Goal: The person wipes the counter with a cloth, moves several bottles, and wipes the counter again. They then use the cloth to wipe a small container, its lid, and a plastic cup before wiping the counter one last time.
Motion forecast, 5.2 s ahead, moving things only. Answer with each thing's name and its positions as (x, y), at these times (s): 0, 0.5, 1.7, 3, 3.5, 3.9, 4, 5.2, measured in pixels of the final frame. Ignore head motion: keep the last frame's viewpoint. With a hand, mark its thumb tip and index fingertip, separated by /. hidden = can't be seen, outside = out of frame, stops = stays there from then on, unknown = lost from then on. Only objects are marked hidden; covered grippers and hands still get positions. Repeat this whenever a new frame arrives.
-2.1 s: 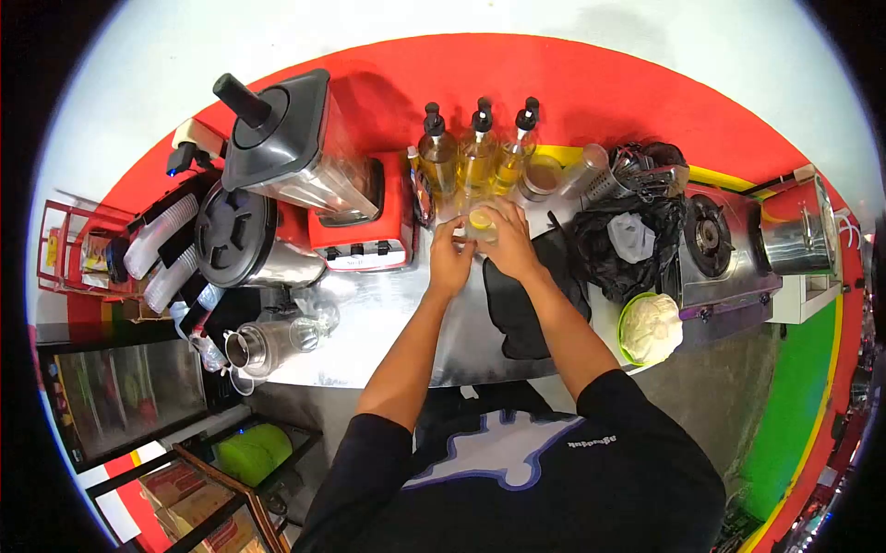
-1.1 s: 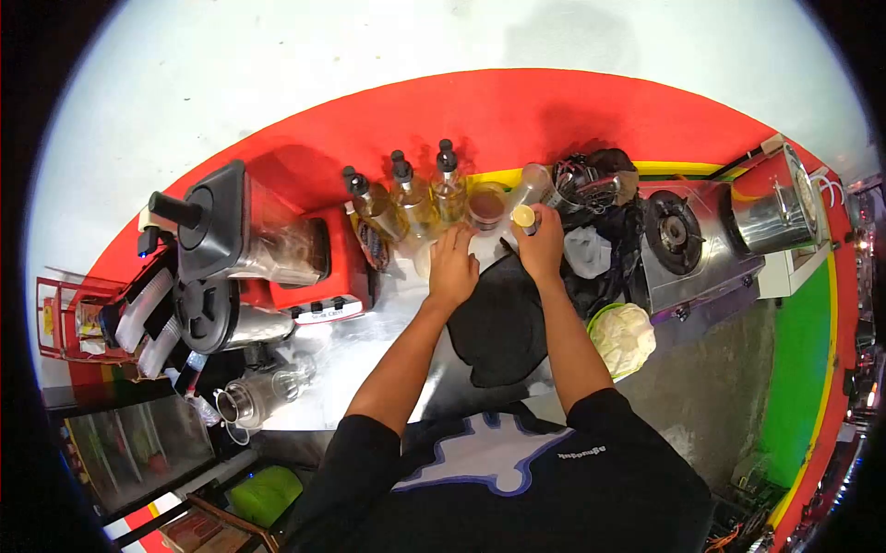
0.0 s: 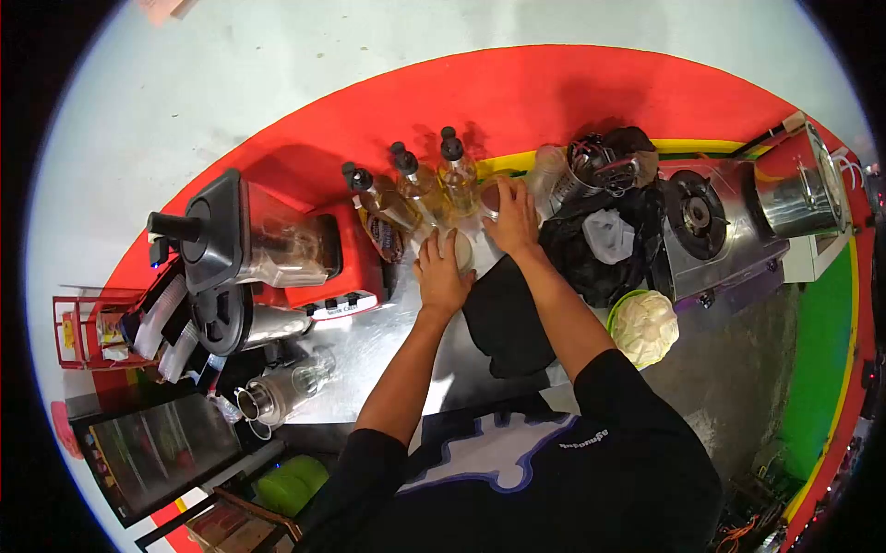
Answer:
clear jar of white powder: (455, 252) (445, 268) (423, 337) (382, 354) (412, 354) (370, 315) (400, 329) (354, 331)
clear jar of brown powder: (494, 198) (492, 225) (421, 329) hidden hidden hidden hidden hidden
gray and green cloth: (507, 318) (507, 318) (521, 317) (382, 400) (423, 408) (373, 393) (402, 387) (348, 407)
left hand: (468, 271)/(451, 226) (449, 292)/(420, 251) (411, 394)/(397, 349) (369, 470)/(310, 423) (383, 463)/(347, 422) (345, 444)/(287, 400) (346, 452)/(299, 398) (331, 460)/(268, 422)
right hand: (488, 216)/(500, 174) (485, 235)/(502, 204) (500, 350)/(508, 347) (354, 419)/(332, 406) (374, 417)/(358, 409) (352, 437)/(354, 379) (372, 421)/(342, 393) (307, 460)/(316, 428)

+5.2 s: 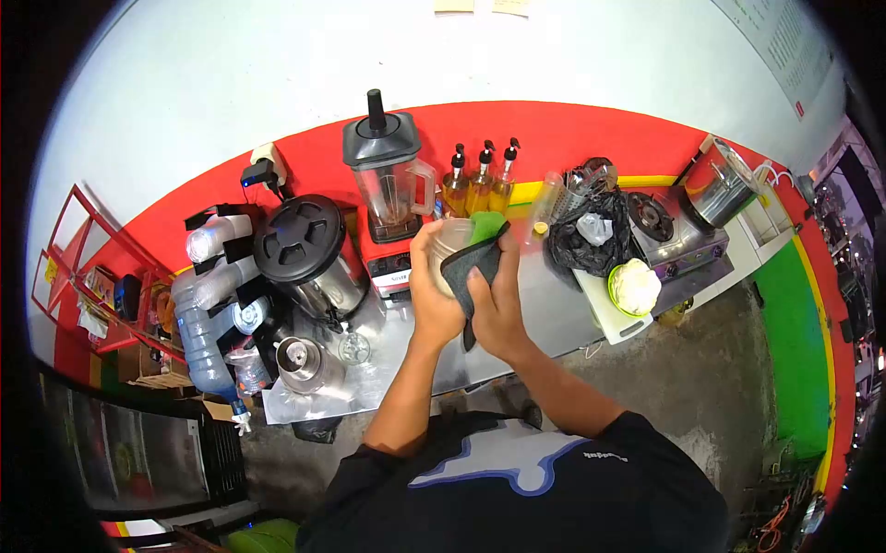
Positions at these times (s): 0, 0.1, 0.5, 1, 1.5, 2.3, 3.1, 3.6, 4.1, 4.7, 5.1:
clear jar of white powder: (448, 253) (445, 254) (483, 296) (459, 272) (507, 307) (516, 297) (512, 283) (483, 274) (446, 269) (464, 323) (500, 301)
gray and green cloth: (472, 267) (467, 268) (502, 266) (482, 298) (495, 351) (509, 340) (500, 336) (508, 328) (509, 307) (459, 299) (495, 273)
left hand: (483, 269)/(444, 219) (478, 269)/(441, 226) (501, 314)/(458, 244) (479, 292)/(448, 237) (503, 319)/(506, 269) (525, 325)/(509, 256) (511, 302)/(513, 262) (495, 300)/(462, 229) (473, 299)/(432, 231) (489, 337)/(472, 291) (524, 323)/(494, 257)
right hand: (468, 259)/(484, 227) (470, 259)/(494, 222) (493, 229)/(448, 234) (497, 259)/(471, 248) (543, 254)/(511, 255) (553, 249)/(514, 243) (547, 242)/(511, 236) (517, 259)/(488, 276) (536, 283)/(514, 279) (430, 256)/(424, 243) (528, 251)/(493, 255)

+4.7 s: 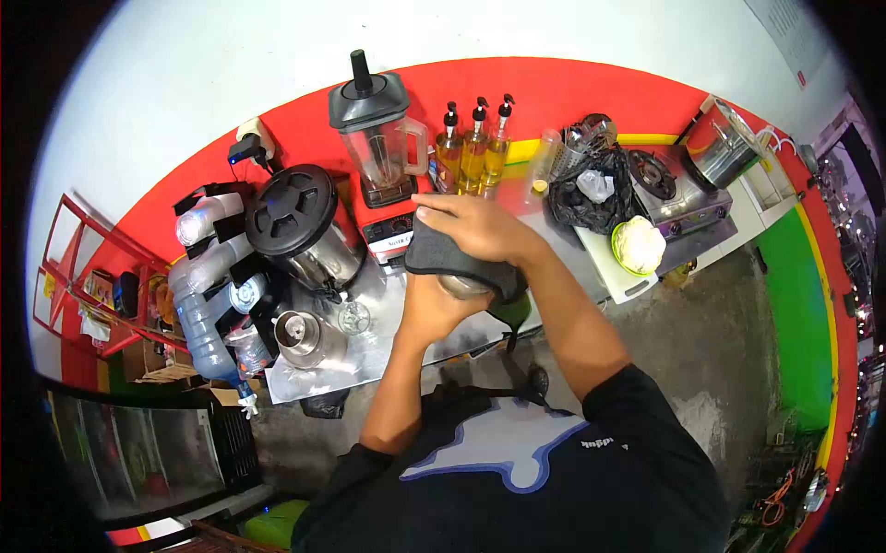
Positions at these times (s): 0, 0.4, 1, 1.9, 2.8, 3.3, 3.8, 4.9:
clear jar of white powder: (464, 282) (501, 257) (645, 261) (658, 218) (613, 208) (583, 204) (476, 221) (449, 294)
gray and green cloth: (457, 257) (493, 227) (640, 295) (649, 272) (660, 266) (592, 208) (504, 229) (524, 273)
left hand: (490, 295)/(470, 248) (527, 279)/(492, 211) (646, 295)/(633, 225) (665, 243)/(654, 187) (659, 260)/(660, 212) (603, 228)/(581, 176) (498, 239)/(453, 194) (490, 264)/(449, 243)
right hand: (424, 213)/(417, 201) (528, 204)/(491, 210) (661, 233)/(641, 230) (673, 225)/(652, 213) (655, 201)/(656, 188) (606, 180)/(582, 177) (492, 183)/(469, 206) (525, 255)/(511, 254)

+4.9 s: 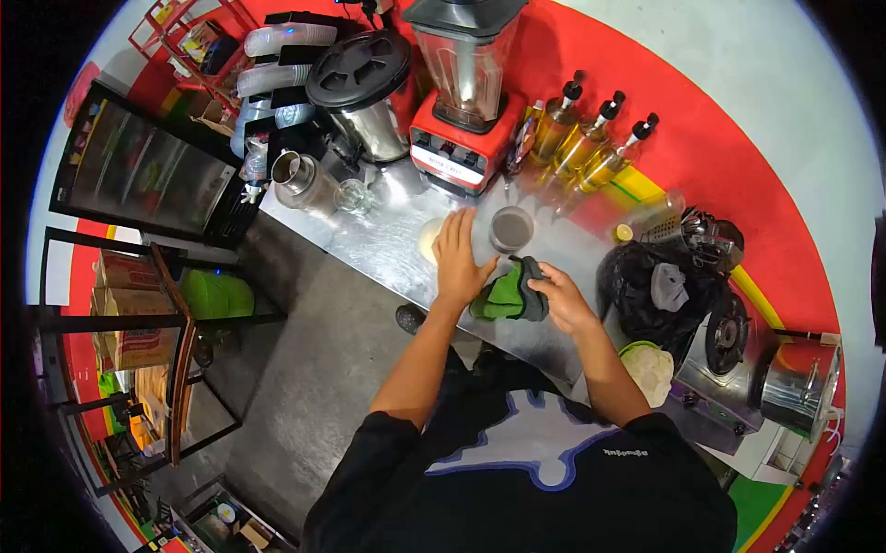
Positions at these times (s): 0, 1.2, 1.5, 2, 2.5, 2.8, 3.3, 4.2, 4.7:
clear jar of brown powder: (511, 229) (476, 243) (505, 257) (495, 217) (522, 226) (456, 197) (452, 253) (438, 286) (433, 234)
gray and green cloth: (512, 293) (513, 248) (522, 214) (533, 226) (548, 280) (503, 289) (493, 311) (390, 239) (476, 273)
left hand: (493, 256)/(466, 204) (526, 271)/(476, 196) (544, 302)/(487, 197) (541, 244)/(486, 176) (563, 272)/(510, 181) (516, 215)/(414, 160) (506, 289)/(411, 219) (477, 328)/(403, 238) (461, 270)/(366, 203)
right hand: (528, 279)/(521, 266) (508, 247)/(497, 195) (534, 174)/(488, 186) (559, 210)/(546, 170) (567, 174)/(518, 164) (553, 205)/(505, 161) (513, 185)/(448, 188) (437, 141)/(345, 222) (495, 176)/(431, 168)

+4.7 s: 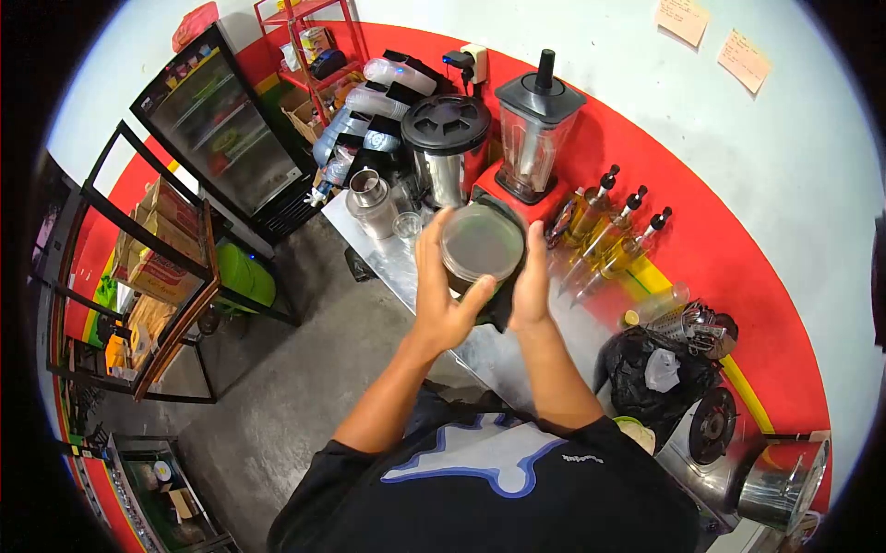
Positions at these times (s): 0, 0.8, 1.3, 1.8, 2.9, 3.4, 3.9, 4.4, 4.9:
clear jar of brown powder: (482, 247) (428, 237) (493, 273) (483, 247) (489, 261) (473, 225) (465, 269) (496, 283) (463, 274)
gray and green cloth: (504, 288) (458, 272) (435, 249) (487, 299) (523, 264) (501, 275) (513, 321) (524, 277) (488, 314)
left hand: (495, 276)/(443, 209) (457, 255)/(397, 202) (513, 313)/(476, 228) (486, 276)/(449, 216) (511, 295)/(477, 223) (494, 251)/(457, 206) (511, 285)/(462, 209) (516, 306)/(464, 220) (482, 293)/(448, 261)
right hand: (535, 217)/(492, 203) (457, 267)/(469, 209) (510, 198)/(449, 198) (535, 207)/(496, 195) (535, 172)/(473, 180) (493, 267)/(518, 199) (448, 250)/(460, 198) (475, 232)/(445, 223) (497, 262)/(486, 268)

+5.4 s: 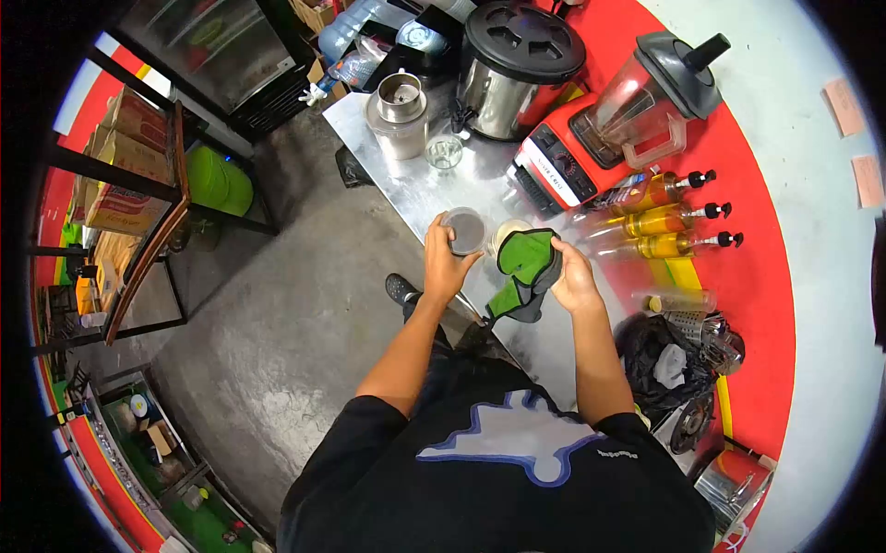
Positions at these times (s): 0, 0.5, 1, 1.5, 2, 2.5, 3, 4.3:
gray and green cloth: (525, 272) (532, 270) (605, 283) (600, 331) (604, 311) (620, 302) (638, 288) (623, 299)
left hand: (479, 251)/(450, 231) (512, 267)/(503, 246) (582, 297)/(579, 285) (599, 290)/(605, 275) (569, 297)/(597, 265) (595, 276)/(622, 250) (596, 271)/(614, 248) (594, 267)/(615, 249)
right hand: (555, 235)/(537, 233) (570, 232)/(545, 220) (648, 278)/(644, 248) (650, 301)/(660, 289) (597, 292)/(625, 282) (623, 282)/(644, 286) (649, 270)/(667, 269) (621, 280)/(639, 280)

